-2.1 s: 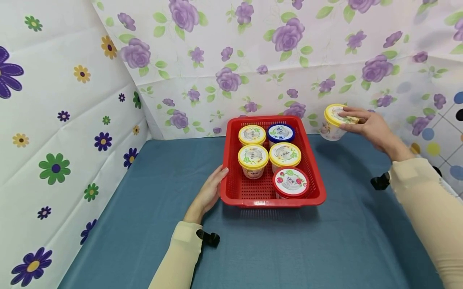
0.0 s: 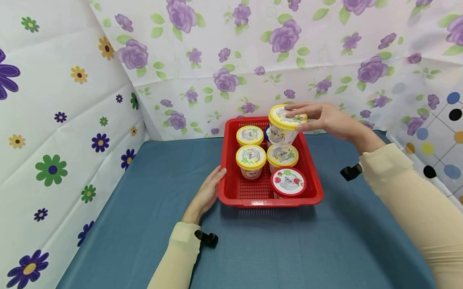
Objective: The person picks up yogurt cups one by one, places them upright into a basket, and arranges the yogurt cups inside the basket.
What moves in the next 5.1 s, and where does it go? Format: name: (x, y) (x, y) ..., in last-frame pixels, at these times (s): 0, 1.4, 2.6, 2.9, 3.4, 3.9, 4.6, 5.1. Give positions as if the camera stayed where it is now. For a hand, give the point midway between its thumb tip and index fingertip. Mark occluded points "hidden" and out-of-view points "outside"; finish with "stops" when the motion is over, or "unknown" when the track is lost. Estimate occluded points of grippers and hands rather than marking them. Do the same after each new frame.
yogurt cup with yellow lid: (284, 125) (254, 168) (251, 177) (250, 180) (248, 183) (250, 185) stops
right hand: (287, 122) (255, 163) (251, 176) (250, 179) (248, 183) (250, 188) (256, 185) (255, 186)

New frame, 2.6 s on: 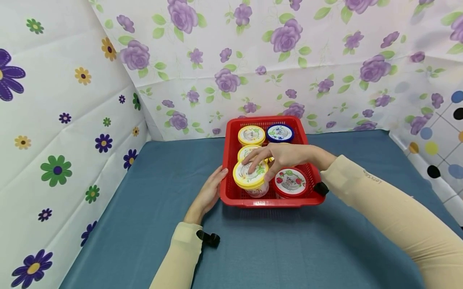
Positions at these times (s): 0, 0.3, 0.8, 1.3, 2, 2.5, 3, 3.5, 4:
right hand: (253, 176) (252, 179) (250, 183) (251, 188) (258, 185) (257, 186) (256, 185) stops

